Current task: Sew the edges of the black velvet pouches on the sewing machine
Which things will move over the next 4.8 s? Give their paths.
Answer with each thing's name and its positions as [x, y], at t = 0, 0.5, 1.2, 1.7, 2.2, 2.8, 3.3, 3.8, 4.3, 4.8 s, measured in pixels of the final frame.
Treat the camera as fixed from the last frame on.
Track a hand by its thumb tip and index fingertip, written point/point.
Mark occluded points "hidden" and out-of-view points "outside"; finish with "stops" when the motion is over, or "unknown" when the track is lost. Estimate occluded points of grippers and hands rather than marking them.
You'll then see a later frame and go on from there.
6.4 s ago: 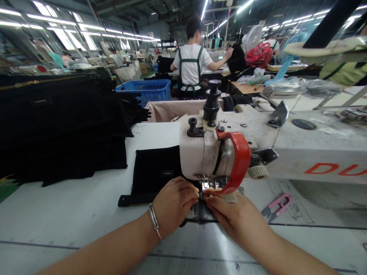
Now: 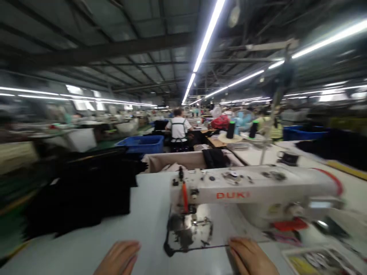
black velvet zipper pouch: hidden [90, 194] [138, 264] outside outside outside outside outside outside outside
left hand: [128, 249]/[135, 239] [91, 190]/[89, 186] outside [157, 257]/[158, 250] outside outside outside outside outside outside

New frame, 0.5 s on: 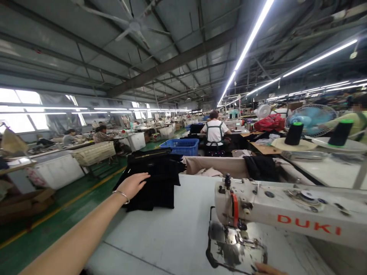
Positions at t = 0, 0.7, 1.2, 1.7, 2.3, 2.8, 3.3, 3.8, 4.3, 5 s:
black velvet zipper pouch: [150, 182] [186, 256] outside outside outside outside outside outside outside outside
left hand: [151, 179]/[149, 176] outside [202, 257]/[203, 251] outside outside outside outside outside outside outside/[202, 272]

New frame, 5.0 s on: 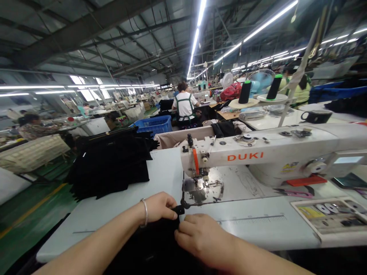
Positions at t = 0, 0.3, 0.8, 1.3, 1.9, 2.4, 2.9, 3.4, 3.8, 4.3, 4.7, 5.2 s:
black velvet zipper pouch: [154, 244] [168, 216] [167, 211] [171, 203] [171, 203] [170, 203] [169, 202] [170, 200] [170, 199] [172, 199] [173, 200] [174, 201]
left hand: [181, 216]/[176, 216] [188, 185]/[185, 183] [189, 194]/[196, 186] [193, 193]/[199, 189] [193, 195]/[200, 190] [193, 194]/[200, 189] [193, 194]/[200, 189] [176, 216]/[188, 198] [174, 224]/[188, 213] [183, 219]/[196, 211] [189, 225]/[193, 211] [184, 213]/[193, 204]
right hand: [181, 244]/[178, 241] [188, 208]/[189, 210] [196, 202]/[191, 200] [200, 201]/[194, 200] [202, 203]/[194, 202] [202, 203]/[194, 202] [202, 205]/[197, 205] [204, 215]/[198, 213] [197, 236]/[193, 219] [210, 191]/[208, 187] [209, 226]/[205, 214] [203, 233]/[207, 225]

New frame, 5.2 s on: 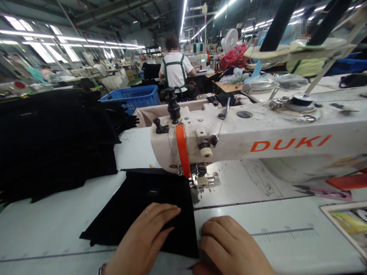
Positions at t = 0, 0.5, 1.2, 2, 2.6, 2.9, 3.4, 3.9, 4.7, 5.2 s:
black velvet zipper pouch: [149, 209] [147, 210] [146, 209] [146, 207] [148, 196] stops
left hand: [164, 227]/[179, 212] [158, 217]/[164, 204] [163, 237]/[194, 207] [174, 237]/[196, 210] [180, 227]/[194, 213] [180, 227]/[191, 223] [184, 229]/[193, 232] [176, 221]/[182, 222] [182, 232]/[194, 232] [183, 236]/[194, 237]
right hand: [193, 263]/[200, 246] [190, 273]/[190, 236] [189, 254]/[193, 252] [194, 241]/[192, 246] [196, 237]/[190, 239] [199, 246]/[191, 243] [202, 248]/[192, 250] [208, 239]/[199, 240] [203, 248]/[192, 243] [206, 247]/[192, 244]

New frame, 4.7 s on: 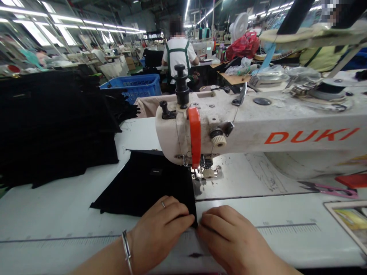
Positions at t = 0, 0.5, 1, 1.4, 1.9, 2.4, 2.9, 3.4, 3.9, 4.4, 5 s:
black velvet zipper pouch: [151, 186] [151, 186] [151, 181] [152, 165] [152, 151] [151, 149] [137, 168] [137, 177] [140, 217] [160, 227] [165, 222]
left hand: [184, 222]/[195, 223] [185, 226]/[195, 227] [187, 219]/[194, 220] [186, 195]/[191, 196] [184, 172]/[188, 173] [184, 166]/[189, 168] [176, 181]/[184, 179] [159, 197]/[158, 182] [138, 197]/[130, 184] [178, 189]/[189, 179] [176, 189]/[186, 188]
right hand: [205, 237]/[194, 232] [207, 236]/[194, 234] [202, 234]/[190, 224] [200, 211]/[189, 204] [199, 198]/[189, 183] [198, 196]/[188, 184] [199, 194]/[189, 186] [199, 196]/[189, 187] [198, 198]/[187, 188] [199, 198]/[190, 196] [205, 198]/[196, 197]

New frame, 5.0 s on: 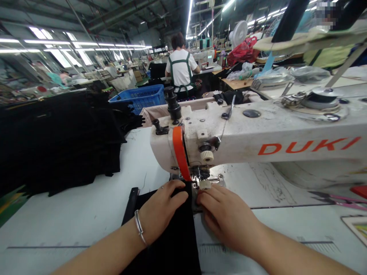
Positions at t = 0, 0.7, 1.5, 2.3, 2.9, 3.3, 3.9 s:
black velvet zipper pouch: [165, 233] [166, 233] [158, 248] [156, 250] [157, 250] [158, 247] [162, 248]
left hand: [177, 198]/[187, 197] [180, 199]/[193, 195] outside outside outside outside outside
right hand: [206, 209]/[197, 207] [205, 215]/[188, 204] unknown

